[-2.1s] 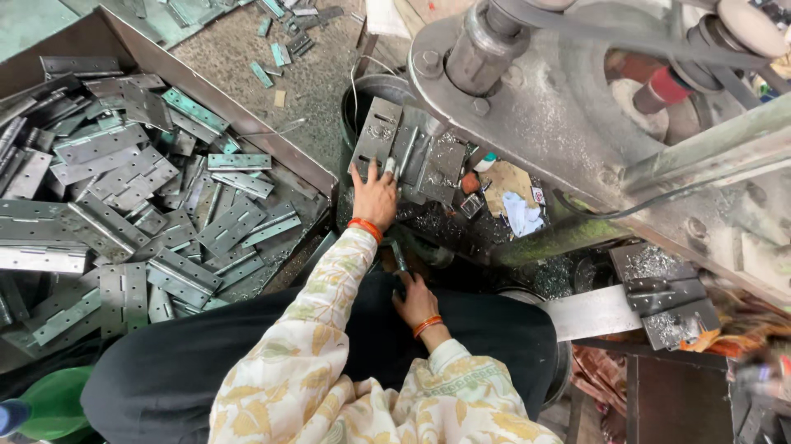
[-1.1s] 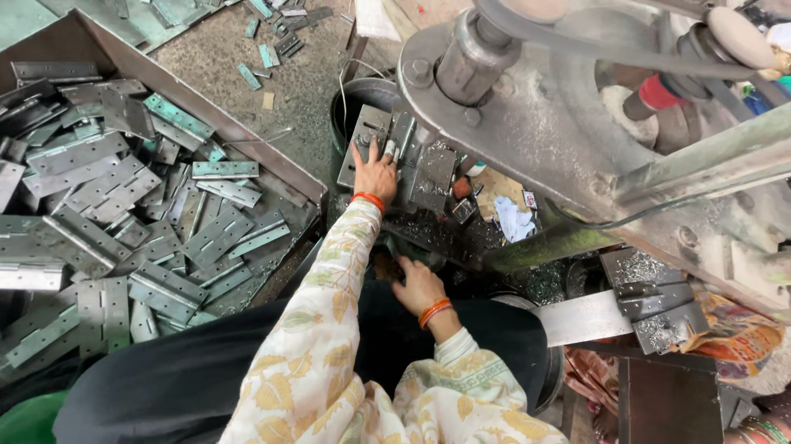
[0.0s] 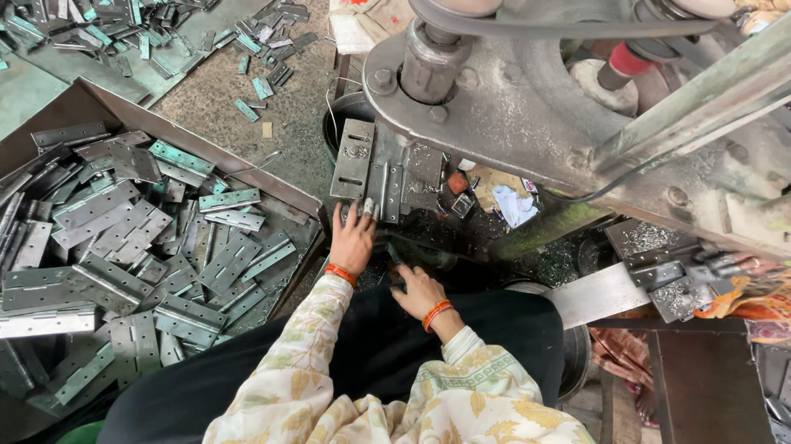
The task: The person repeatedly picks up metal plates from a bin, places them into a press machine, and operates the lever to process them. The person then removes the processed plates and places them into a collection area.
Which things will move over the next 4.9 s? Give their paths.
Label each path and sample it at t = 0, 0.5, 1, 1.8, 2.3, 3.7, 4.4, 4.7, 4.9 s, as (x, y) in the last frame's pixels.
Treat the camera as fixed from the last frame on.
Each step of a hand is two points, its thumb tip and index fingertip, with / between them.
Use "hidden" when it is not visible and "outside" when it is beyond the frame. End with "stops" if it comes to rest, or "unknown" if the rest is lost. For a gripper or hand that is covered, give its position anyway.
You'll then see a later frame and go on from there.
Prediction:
bent metal lever with dark grip: (393, 254) (391, 250) (392, 251) (391, 263) (389, 248) (392, 247) (391, 246) (386, 242) (385, 239)
steel hinge plate: (386, 191) (376, 197) (398, 184) (383, 168) (386, 158) (391, 139) stops
left hand: (372, 231)/(372, 213) (360, 207)/(353, 198) (362, 188)/(353, 164) (378, 206)/(375, 191) (378, 189)/(376, 181) (386, 167)/(384, 155) (310, 219)/(296, 193) (277, 246)/(273, 228) (270, 238)/(267, 220)
right hand: (393, 290)/(399, 268) (401, 257)/(406, 233) (428, 203)/(433, 195) (390, 301)/(393, 277) (394, 282)/(401, 262) (397, 282)/(402, 262) (396, 273)/(401, 259) (394, 272)/(397, 254) (395, 272)/(397, 254)

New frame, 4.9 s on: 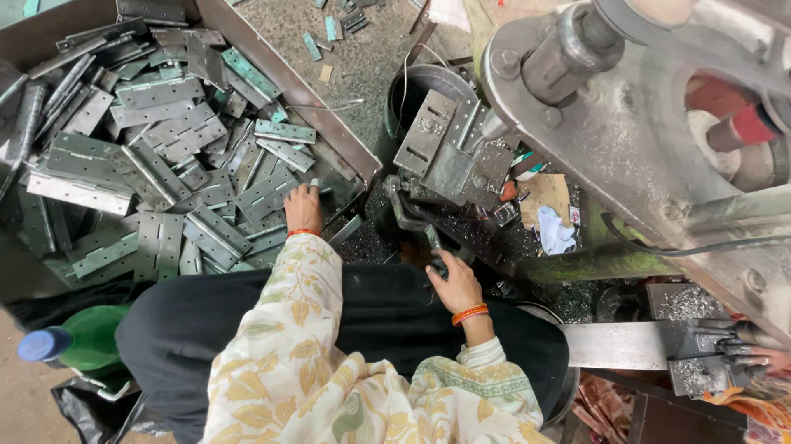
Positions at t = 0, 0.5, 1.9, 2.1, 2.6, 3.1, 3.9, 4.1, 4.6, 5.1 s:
bent metal lever with dark grip: (430, 233) (432, 239) (428, 241) (423, 257) (428, 244) (423, 259) (424, 255) (425, 255) (426, 253) (431, 245)
steel hinge plate: (309, 197) (305, 174) (445, 160) (448, 158) (448, 155) (450, 157) (456, 147) stops
left hand: (313, 192)/(316, 173) (304, 172)/(293, 151) (423, 193)/(430, 179) (423, 187)/(435, 169) (434, 175)/(436, 165) (430, 188)/(432, 175) (440, 177)/(442, 166) (441, 178)/(446, 160) (449, 156)/(456, 138) (450, 163)/(449, 148)
right hand: (429, 268)/(435, 251) (426, 274)/(433, 256) (417, 284)/(428, 261) (409, 293)/(420, 272) (419, 280)/(432, 262) (413, 292)/(421, 276) (412, 294)/(419, 273) (415, 290)/(424, 270) (416, 291)/(422, 270) (420, 286)/(431, 266)

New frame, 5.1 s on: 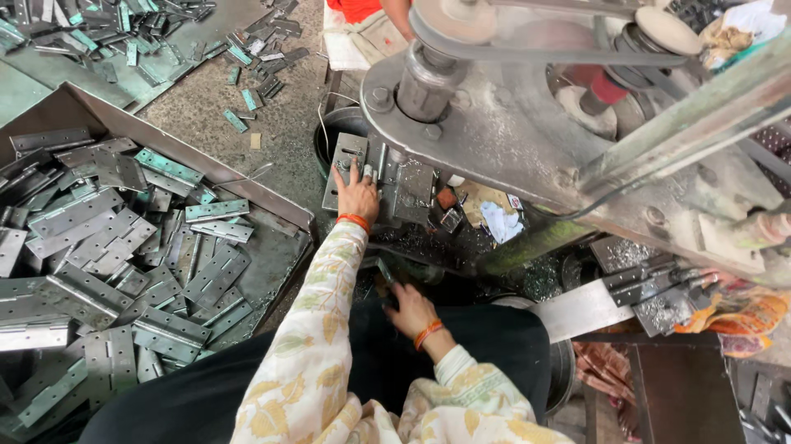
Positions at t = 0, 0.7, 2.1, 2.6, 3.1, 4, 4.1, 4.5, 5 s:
steel hinge plate: (382, 166) (377, 203) (376, 186) (377, 189) (380, 174) (384, 162) (384, 166) (384, 163) (385, 158)
left hand: (376, 188)/(372, 175) (363, 232)/(363, 215) (370, 223)/(368, 207) (370, 224)/(367, 206) (374, 203)/(371, 197) (379, 189)/(378, 177) (379, 195)/(377, 181) (379, 190)/(377, 179) (381, 183)/(376, 170)
right hand: (385, 309)/(390, 287) (384, 308)/(388, 283) (385, 300)/(389, 271) (381, 318)/(386, 300) (383, 305)/(390, 285) (383, 309)/(387, 293) (384, 312)/(388, 296) (391, 292)/(396, 271) (387, 314)/(389, 296)

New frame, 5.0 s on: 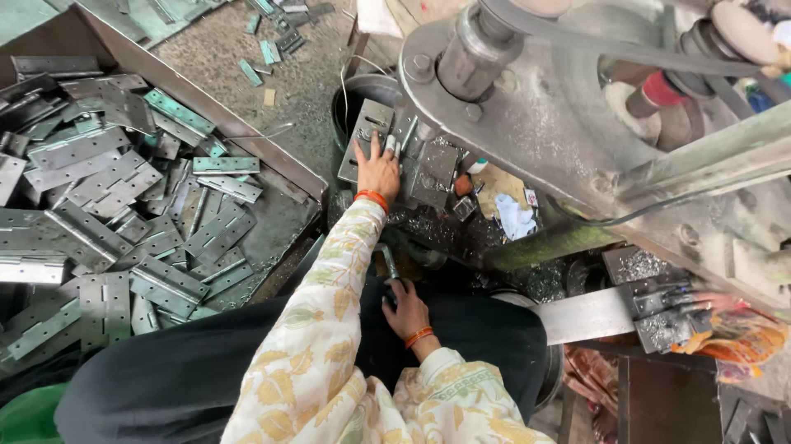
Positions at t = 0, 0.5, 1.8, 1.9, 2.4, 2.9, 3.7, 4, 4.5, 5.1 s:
bent metal lever with dark grip: (388, 260) (389, 236) (393, 245) (392, 250) (392, 246) (389, 262) (390, 252) (392, 253) (391, 244) (388, 256)
steel hinge plate: (221, 233) (221, 233) (391, 180) (402, 169) (404, 154) (402, 158) (402, 153) (408, 141) (405, 142) (407, 132)
left hand: (397, 164)/(394, 149) (284, 201)/(274, 182) (378, 188)/(367, 169) (409, 222)/(399, 187) (385, 206)/(407, 173) (386, 205)/(385, 183) (389, 186)/(386, 177) (402, 169)/(398, 163) (397, 175)/(393, 165) (400, 160)/(397, 146)
right hand: (385, 300)/(389, 282) (395, 272)/(399, 253) (393, 282)/(397, 260) (394, 283)/(398, 260) (393, 284)/(401, 260) (384, 302)/(394, 277) (388, 288)/(400, 270) (389, 291)/(397, 271) (394, 277)/(403, 261) (384, 292)/(391, 275)

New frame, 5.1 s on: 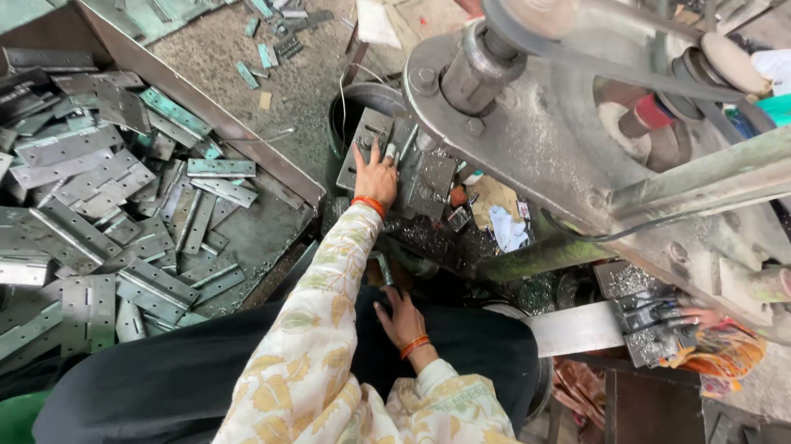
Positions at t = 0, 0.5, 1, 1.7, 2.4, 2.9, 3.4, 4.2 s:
steel hinge plate: (405, 144) (393, 196) (387, 218) (392, 188) (395, 178) (398, 165) (403, 158) (404, 154)
left hand: (398, 171)/(395, 157) (374, 236)/(377, 216) (376, 227)/(378, 211) (378, 225)/(379, 194) (379, 212)/(380, 193) (386, 189)/(388, 176) (395, 183)/(392, 175) (396, 180)/(395, 170)
right hand: (378, 303)/(385, 286) (382, 292)/(391, 277) (402, 272)/(409, 253) (397, 233)/(396, 210) (375, 316)/(381, 290) (377, 308)/(386, 287) (388, 282)/(397, 268) (384, 287)/(395, 272)

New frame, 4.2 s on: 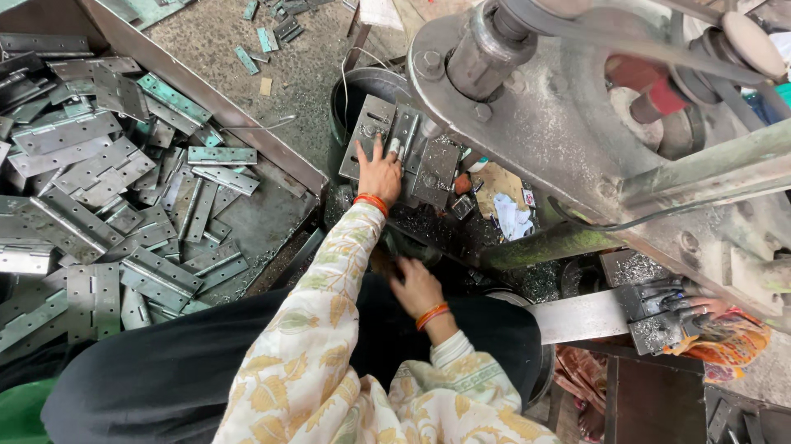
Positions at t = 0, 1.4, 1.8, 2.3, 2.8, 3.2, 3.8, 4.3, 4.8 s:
bent metal lever with dark grip: (389, 247) (391, 252) (388, 235) (385, 231) (389, 238) (391, 242) (389, 243) (386, 257) (386, 253)
steel hinge plate: (195, 210) (195, 210) (195, 210) (195, 210) (254, 208) (301, 179) (399, 169) (401, 159) (400, 154)
left hand: (399, 167)/(398, 157) (393, 174)/(397, 154) (252, 199)/(233, 178) (221, 206)/(207, 185) (256, 215)/(233, 191) (303, 187)/(278, 162) (377, 205)/(398, 186) (380, 199)/(381, 184) (386, 183)/(384, 171)
right hand: (387, 274)/(398, 260) (387, 288)/(396, 269) (399, 271)/(403, 250) (397, 267)/(401, 243) (396, 274)/(401, 252) (394, 281)/(400, 257) (388, 284)/(396, 258) (378, 294)/(389, 270) (380, 294)/(391, 275)

